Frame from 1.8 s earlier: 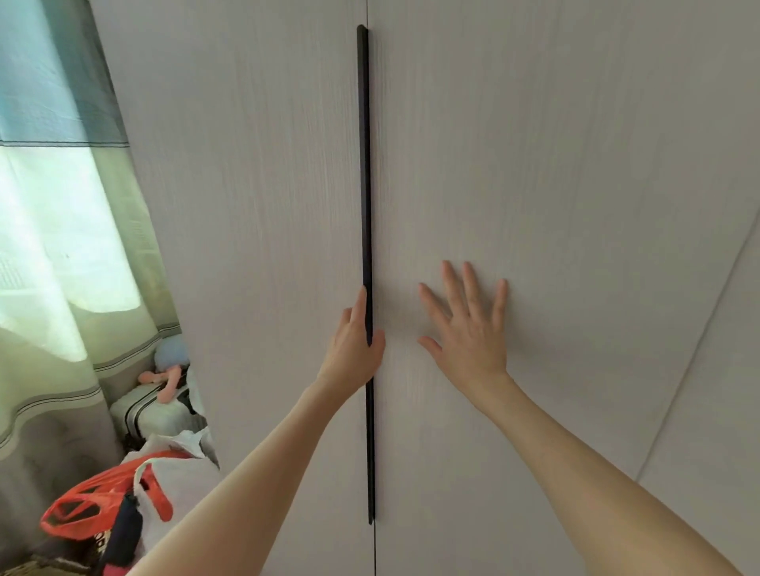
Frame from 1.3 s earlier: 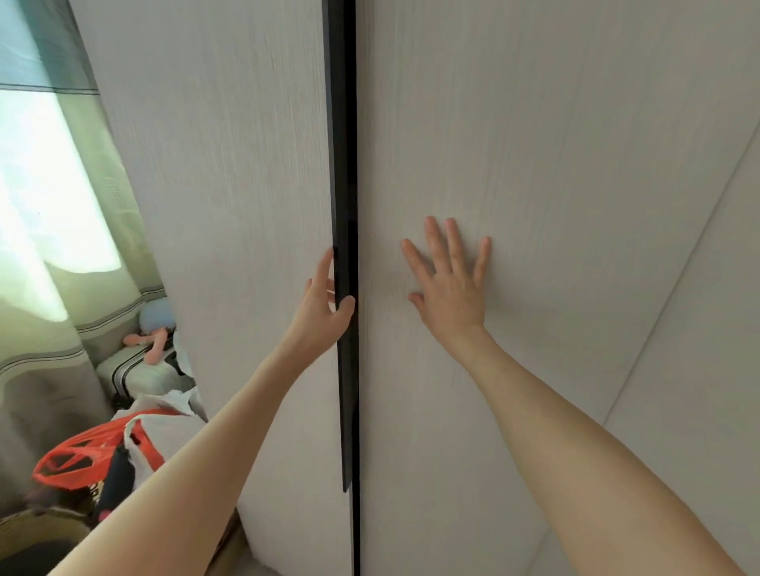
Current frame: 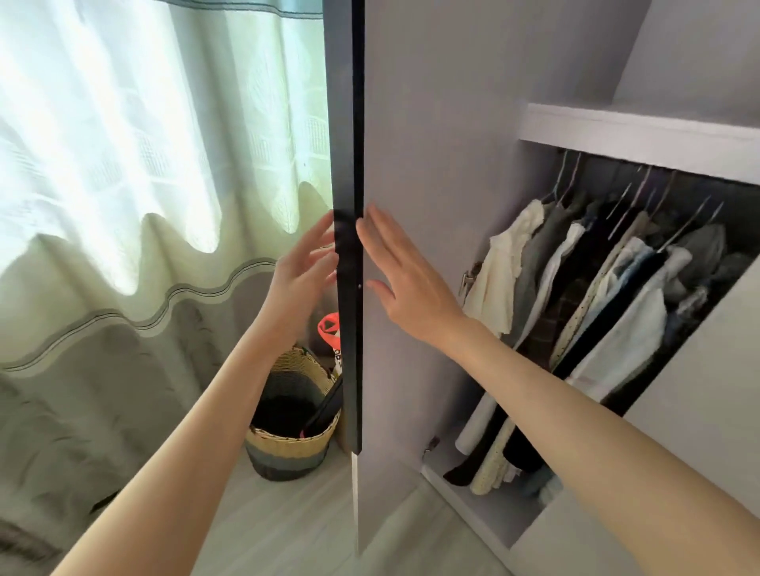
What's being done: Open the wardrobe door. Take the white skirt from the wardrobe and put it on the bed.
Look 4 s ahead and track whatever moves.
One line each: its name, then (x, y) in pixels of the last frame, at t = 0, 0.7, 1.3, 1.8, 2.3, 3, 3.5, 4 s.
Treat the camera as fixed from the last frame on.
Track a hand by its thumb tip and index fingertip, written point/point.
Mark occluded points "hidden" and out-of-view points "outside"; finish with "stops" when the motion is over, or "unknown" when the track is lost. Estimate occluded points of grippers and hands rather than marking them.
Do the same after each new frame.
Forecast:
left wardrobe door with black handle: (416, 226) (377, 189) stops
right wardrobe door, plain light wood: (695, 416) (695, 416) (695, 416) outside outside hidden hidden hidden
left hand: (340, 252)/(339, 210) (357, 247)/(361, 200) outside outside outside unknown
right hand: (373, 276)/(363, 216) (394, 257)/(395, 204) outside outside outside unknown

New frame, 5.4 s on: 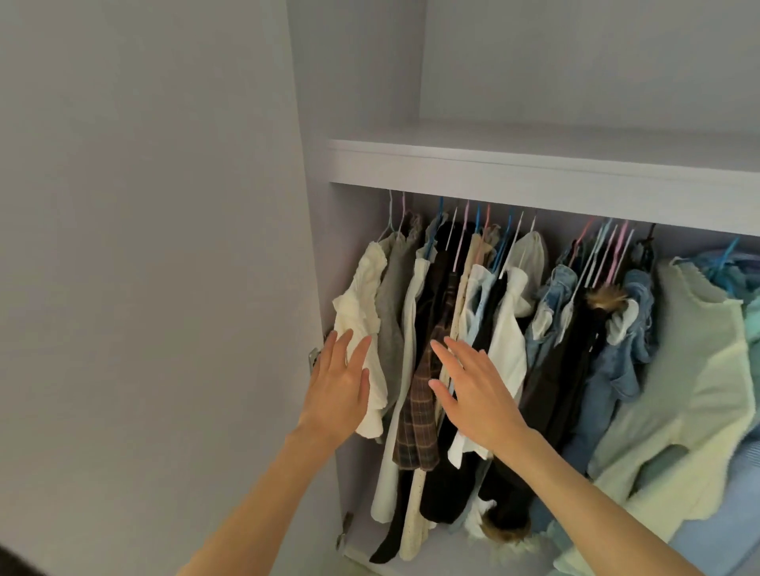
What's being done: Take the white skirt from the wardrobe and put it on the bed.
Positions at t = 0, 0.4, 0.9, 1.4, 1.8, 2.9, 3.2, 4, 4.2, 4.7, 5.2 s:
white ruffled skirt on green hanger: (360, 321) (360, 321) (375, 348) (375, 353) (379, 396) outside outside hidden hidden hidden hidden
left hand: (361, 377)/(364, 339) (372, 283)/(365, 251) (381, 259)/(373, 261) (376, 266)/(371, 267) (372, 331)/(365, 325) (366, 572)/outside outside unknown
right hand: (429, 375)/(432, 333) (414, 297)/(412, 272) (427, 298)/(428, 279) (419, 277)/(416, 273) (374, 273)/(369, 273) (418, 498)/(435, 493) outside unknown

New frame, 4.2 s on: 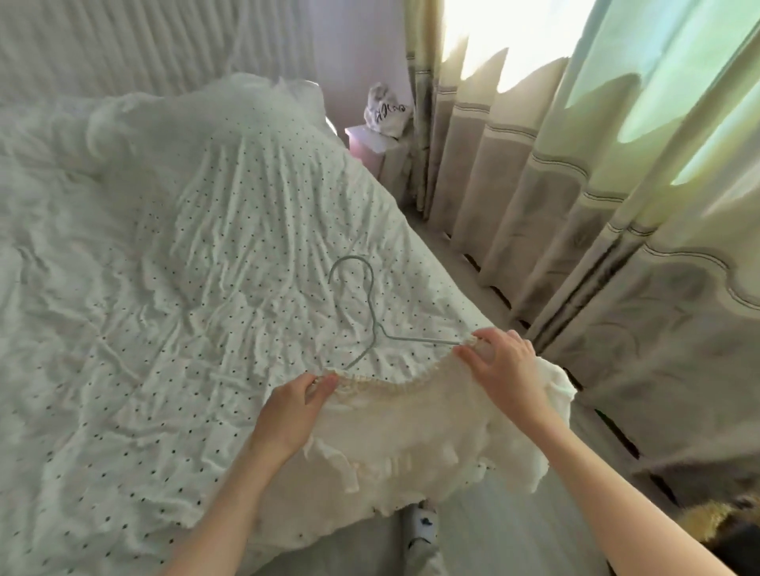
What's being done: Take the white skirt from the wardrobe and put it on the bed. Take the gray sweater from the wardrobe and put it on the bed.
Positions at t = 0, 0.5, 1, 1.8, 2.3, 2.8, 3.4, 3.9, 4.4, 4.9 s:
white ruffled skirt on green hanger: (398, 445) (425, 368) (395, 322) (372, 299) stops
left hand: (334, 372)/(317, 401) (358, 306)/(350, 318) (340, 248)/(334, 256) (344, 260)/(336, 252) (428, 256)/(417, 250) (582, 326)/(588, 313) outside unknown
right hand: (457, 346)/(472, 340) (443, 270)/(448, 268) (404, 235)/(411, 240) (401, 244)/(401, 234) (456, 263)/(463, 249) (660, 351)/(701, 340) outside unknown

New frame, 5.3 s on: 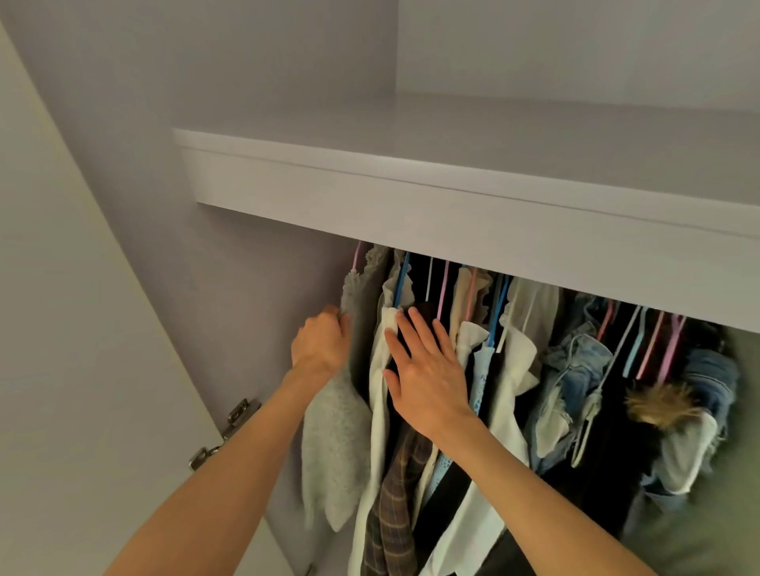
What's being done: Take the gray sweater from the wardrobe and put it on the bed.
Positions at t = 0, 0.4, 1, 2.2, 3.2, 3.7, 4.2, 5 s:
gray buttoned sweater on pink hanger: (338, 422) (335, 422) (334, 430) outside hidden hidden hidden hidden
left hand: (344, 312)/(336, 326) (340, 310)/(341, 328) (326, 340)/(323, 353) outside unknown
right hand: (389, 374)/(396, 333) (390, 376)/(395, 334) (382, 347)/(381, 327) outside unknown

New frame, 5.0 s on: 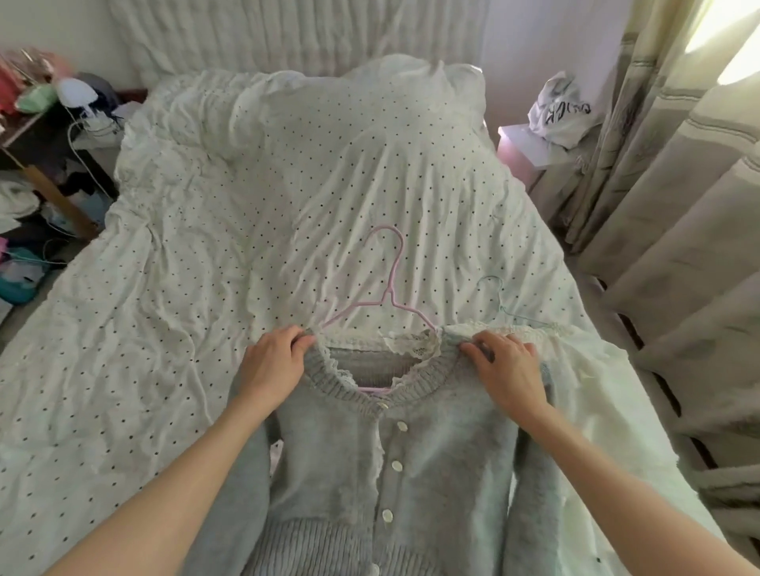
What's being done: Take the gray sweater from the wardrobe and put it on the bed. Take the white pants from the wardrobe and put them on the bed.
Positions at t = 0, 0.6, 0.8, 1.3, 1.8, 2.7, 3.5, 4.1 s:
gray buttoned sweater on pink hanger: (386, 463) (378, 419) (381, 421) (395, 440) stops
left hand: (309, 330)/(307, 340) (330, 293)/(325, 300) (332, 298)/(333, 300) (348, 324)/(344, 302) (461, 396)/(459, 342) unknown
right hand: (466, 336)/(473, 341) (429, 299)/(430, 303) (430, 305)/(432, 298) (418, 322)/(431, 294) (572, 442)/(608, 384) unknown

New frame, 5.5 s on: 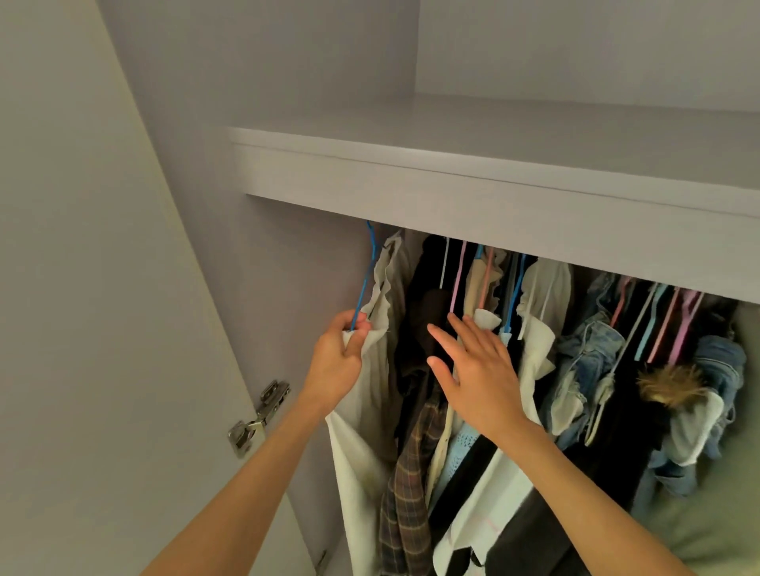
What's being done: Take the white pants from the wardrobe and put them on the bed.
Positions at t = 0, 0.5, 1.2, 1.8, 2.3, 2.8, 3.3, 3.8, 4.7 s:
white pants on blue hanger: (362, 439) outside outside outside hidden hidden hidden hidden hidden
left hand: (365, 321)/(367, 314) (330, 458)/(333, 441) outside unknown
right hand: (430, 350)/(430, 332) (336, 364)/(330, 371) (318, 563)/outside unknown

